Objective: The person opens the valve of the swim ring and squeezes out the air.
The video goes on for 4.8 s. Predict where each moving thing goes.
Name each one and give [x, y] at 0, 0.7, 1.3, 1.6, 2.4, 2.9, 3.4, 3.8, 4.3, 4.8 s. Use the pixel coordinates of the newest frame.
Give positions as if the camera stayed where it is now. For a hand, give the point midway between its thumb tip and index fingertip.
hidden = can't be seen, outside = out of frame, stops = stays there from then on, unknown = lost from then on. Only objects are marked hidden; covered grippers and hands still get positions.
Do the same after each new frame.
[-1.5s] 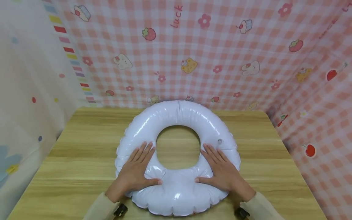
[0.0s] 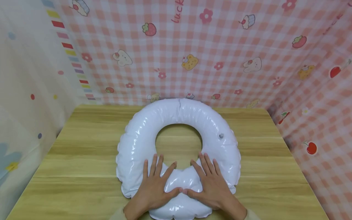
left hand: [178, 172] [178, 174] [178, 174] [178, 174] [178, 175] [170, 156] [168, 121] [172, 106] [172, 102] unknown

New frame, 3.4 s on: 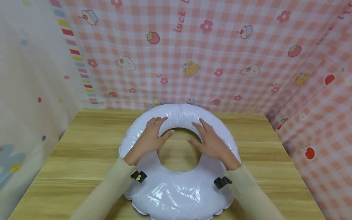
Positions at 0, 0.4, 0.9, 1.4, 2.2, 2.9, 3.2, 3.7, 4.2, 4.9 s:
left hand: [170, 125] [173, 110] [173, 107] unknown
right hand: [189, 129] [187, 113] [185, 108] [185, 113] [184, 115] unknown

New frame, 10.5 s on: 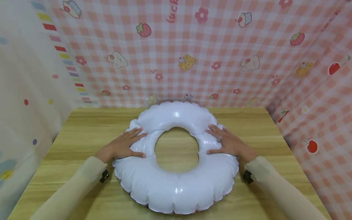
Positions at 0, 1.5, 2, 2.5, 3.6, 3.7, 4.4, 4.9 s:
left hand: [147, 143] [147, 143] [147, 143] [147, 143] [158, 152] [161, 157] unknown
right hand: [205, 140] [204, 140] [204, 140] [204, 139] [206, 145] [203, 149] unknown

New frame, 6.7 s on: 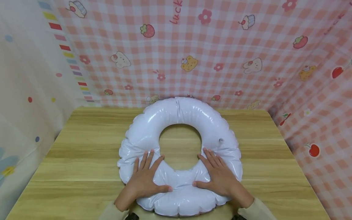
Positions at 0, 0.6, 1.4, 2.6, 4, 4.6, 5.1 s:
left hand: [167, 168] [168, 167] [182, 175] [181, 177] [153, 161] stops

